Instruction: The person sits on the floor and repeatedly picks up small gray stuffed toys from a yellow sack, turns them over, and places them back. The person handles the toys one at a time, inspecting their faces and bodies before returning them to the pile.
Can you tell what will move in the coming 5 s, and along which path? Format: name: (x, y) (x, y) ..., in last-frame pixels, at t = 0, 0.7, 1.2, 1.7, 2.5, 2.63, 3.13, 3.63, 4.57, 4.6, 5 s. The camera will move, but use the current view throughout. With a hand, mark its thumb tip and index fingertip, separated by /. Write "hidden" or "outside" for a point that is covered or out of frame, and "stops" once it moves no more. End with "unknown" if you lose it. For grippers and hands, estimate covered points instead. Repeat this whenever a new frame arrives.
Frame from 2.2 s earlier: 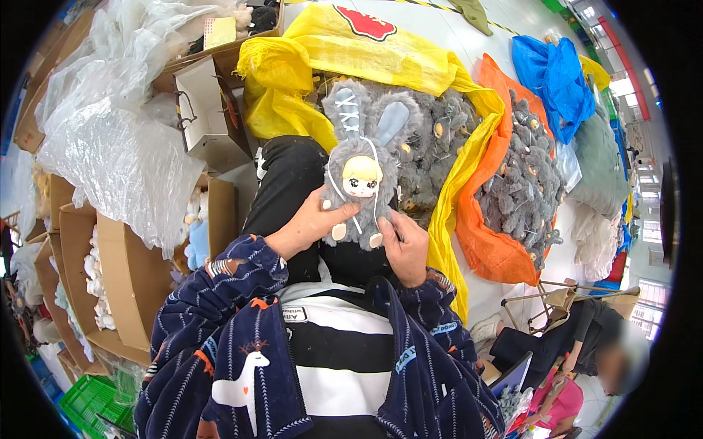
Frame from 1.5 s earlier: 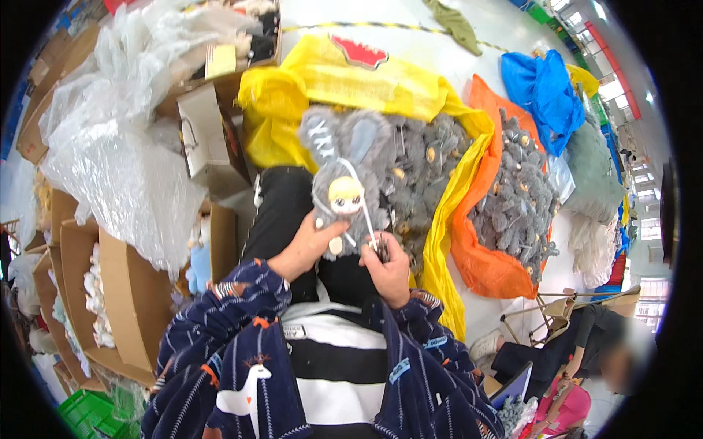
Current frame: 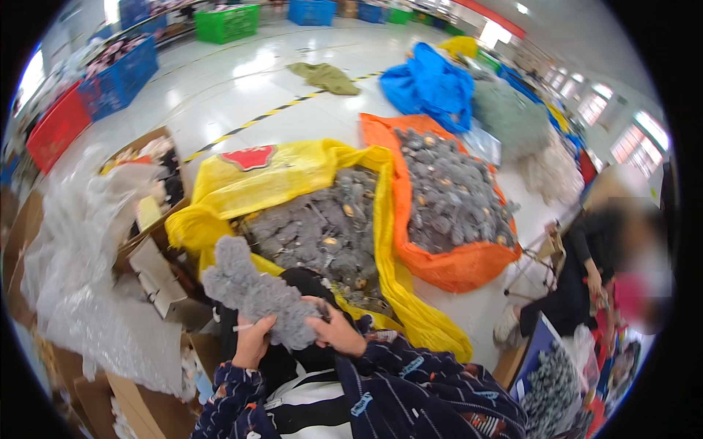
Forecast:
gray plush bunny doll: (264, 299) (264, 296) (322, 267) hidden hidden hidden hidden hidden hidden hidden hidden
gray plush bunny doll: hidden hidden hidden hidden hidden hidden hidden (309, 236) (292, 321) (297, 323) (310, 314)
small metal thread snips: (325, 314) (322, 311) hidden hidden hidden hidden hidden hidden hidden hidden (341, 293)
left hand: (271, 320)/(263, 291) (282, 320)/(262, 293) (258, 307)/(249, 286) (243, 300)/(235, 280) (281, 305)/(283, 298) (285, 296)/(287, 289) (285, 295)/(290, 290) (283, 297)/(279, 279) (288, 308)/(288, 295) (294, 313)/(294, 300) (315, 346)/(310, 328)
right hand: (306, 320)/(302, 300) (304, 326)/(302, 307) (360, 290)/(353, 286) (412, 252)/(408, 253) (335, 270)/(335, 271) (330, 257)/(331, 258) (313, 252)/(327, 249) (331, 253)/(317, 260) (301, 304)/(299, 297) (305, 301)/(302, 296) (322, 290)/(318, 281)

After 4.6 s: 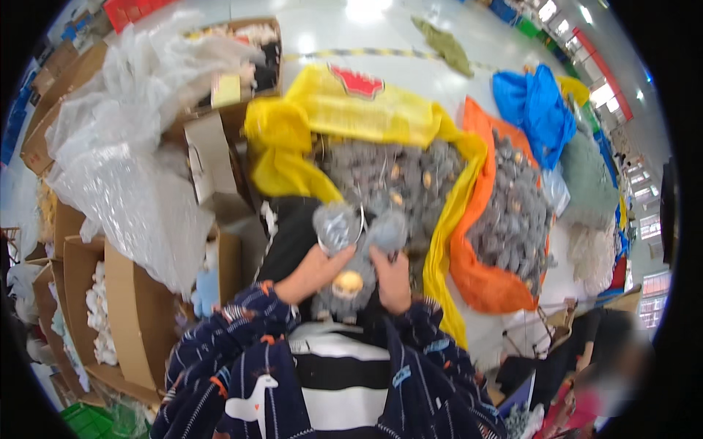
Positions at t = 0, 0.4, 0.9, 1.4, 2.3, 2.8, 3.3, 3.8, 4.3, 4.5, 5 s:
gray plush bunny doll: (351, 269) (368, 265) (360, 254) (360, 251) (345, 234) (334, 221) (355, 230) (411, 216) hidden hidden hidden
small metal thread snips: hidden (409, 259) (393, 278) (395, 270) (392, 271) (390, 272) (387, 273) hidden hidden hidden hidden
left hand: (356, 258)/(359, 244) (355, 299)/(357, 278) (356, 285)/(357, 268) (357, 281)/(359, 260) (352, 271)/(358, 264) (345, 249)/(349, 228) (351, 243)/(349, 222) (344, 225)/(348, 219) (349, 244)/(353, 243) (349, 248)/(353, 247) (356, 251)/(360, 249)
right hand: (372, 251)/(369, 244) (394, 247)/(392, 237) (378, 280)/(383, 270) (379, 272)/(375, 277) (371, 277)/(370, 267) (364, 290)/(363, 282) (369, 280)/(371, 261) (441, 255)/(433, 248) (406, 228)/(409, 224) (374, 229)/(380, 219) (418, 197)/(419, 199)

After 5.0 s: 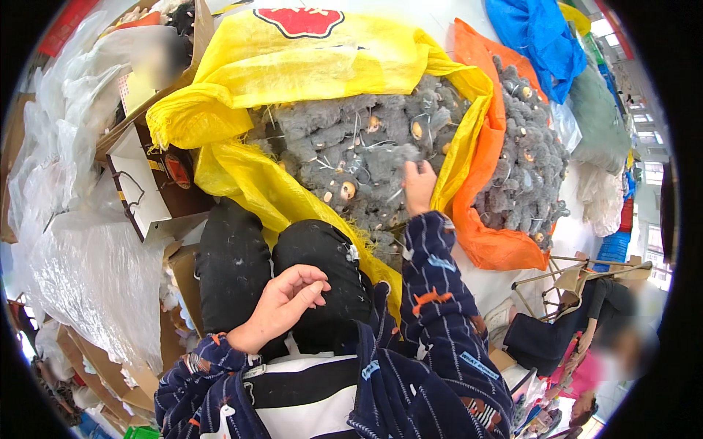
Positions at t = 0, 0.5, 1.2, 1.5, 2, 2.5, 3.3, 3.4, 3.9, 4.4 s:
gray plush bunny doll: (390, 170) (344, 312) (306, 314) (327, 303) (316, 273) (324, 258) (289, 263) (273, 263) (273, 267) (454, 188)
small metal thread snips: hidden (446, 335) (355, 300) (377, 284) (370, 318) (377, 292) hidden hidden hidden hidden
left hand: (317, 287)/(323, 279) (335, 324)/(322, 286) (287, 294)/(294, 276) (324, 347)/(325, 308) (320, 316)/(321, 282) (322, 302)/(321, 270) (302, 305)/(289, 251) (281, 299)/(277, 250) (288, 290)/(284, 255) (281, 280)/(284, 243)
right hand: (406, 163)/(407, 165) (402, 347)/(387, 307) (323, 302)/(322, 285) (345, 283)/(342, 272) (351, 316)/(353, 302) (368, 289)/(355, 277) (336, 324)/(332, 320) (334, 323)/(328, 321) (328, 326)/(345, 295) (480, 257)/(477, 235)

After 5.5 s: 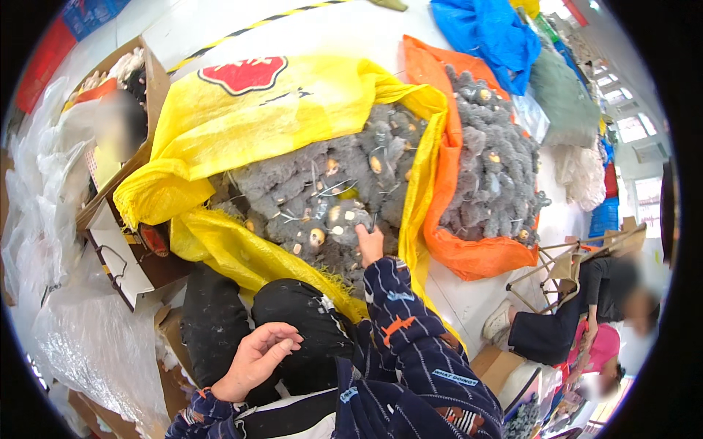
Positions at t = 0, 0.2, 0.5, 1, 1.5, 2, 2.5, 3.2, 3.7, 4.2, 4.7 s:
gray plush bunny doll: (346, 219) (314, 229) (260, 325) (310, 354) (288, 323) (286, 321) (262, 317) (265, 329) (266, 340) (532, 178) hidden
small metal thread snips: (372, 223) (370, 234) (364, 256) (345, 324) (359, 332) (362, 337) (345, 355) (358, 350) hidden hidden hidden
left hand: (288, 344)/(294, 331) (279, 330)/(287, 309) (274, 351)/(276, 321) (311, 387)/(307, 347) (294, 356)/(293, 332) (298, 350)/(286, 322) (278, 352)/(284, 325) (267, 353)/(270, 321) (244, 323)/(264, 310) (237, 333)/(251, 312) (265, 336)/(272, 327)
right hand: (357, 229)/(362, 225) (346, 273)/(342, 263) (315, 349)/(305, 327) (314, 331)/(312, 317) (331, 336)/(330, 322) (343, 338)/(330, 330) (322, 361)/(317, 352) (331, 366)/(332, 335) (315, 374)/(316, 350) (512, 249)/(505, 237) (295, 244)/(306, 237)

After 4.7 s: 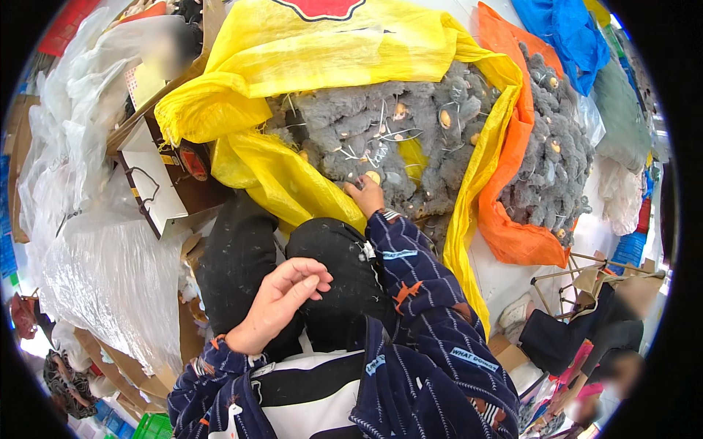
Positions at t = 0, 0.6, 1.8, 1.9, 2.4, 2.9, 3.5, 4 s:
gray plush bunny doll: (371, 176) (380, 183) (349, 320) (350, 314) (329, 299) (308, 292) (293, 305) (309, 287)
small metal thread snips: hidden (393, 221) hidden hidden (405, 293) (398, 303) (412, 308) (388, 313)
left hand: (313, 280)/(322, 270) (313, 269)/(315, 240) (346, 333)/(352, 303) (343, 328)/(351, 299) (338, 310)/(338, 277) (326, 298)/(329, 269) (301, 301)/(307, 259) (294, 275)/(302, 249)
right hand: (346, 184)/(357, 180) (376, 233)/(378, 216) (391, 237)/(372, 223) (394, 234)/(371, 225) (380, 298)/(373, 282) (378, 305)/(374, 299) (381, 319)/(385, 294) (359, 324)/(365, 291)

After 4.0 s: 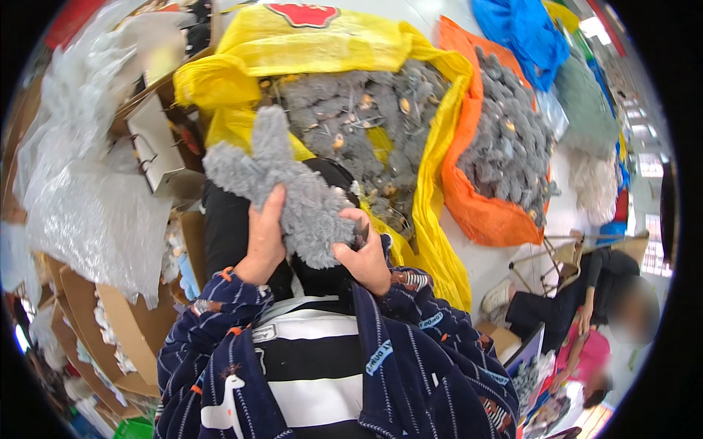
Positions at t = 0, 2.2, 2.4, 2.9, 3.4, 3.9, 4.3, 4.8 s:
gray plush bunny doll: hidden (386, 206) (377, 178) (310, 217) (312, 240) (312, 219) (321, 202) (304, 194)
small metal thread snips: (361, 234) hidden (409, 190) (376, 214) (372, 217) (368, 219) (366, 221) (360, 238)
left hand: (278, 189)/(286, 176) (303, 202)/(309, 203) (294, 197)/(306, 194) (314, 255)/(308, 209) (293, 216)/(304, 211) (320, 258)/(320, 234) (316, 233)/(316, 214) (304, 220)/(310, 201)
right hand: (335, 246)/(339, 214) (388, 217)/(390, 218) (390, 195)/(391, 191) (341, 219)/(341, 208) (351, 202)/(340, 195) (320, 251)/(326, 226) (346, 226)/(341, 229) (346, 238)/(342, 236)

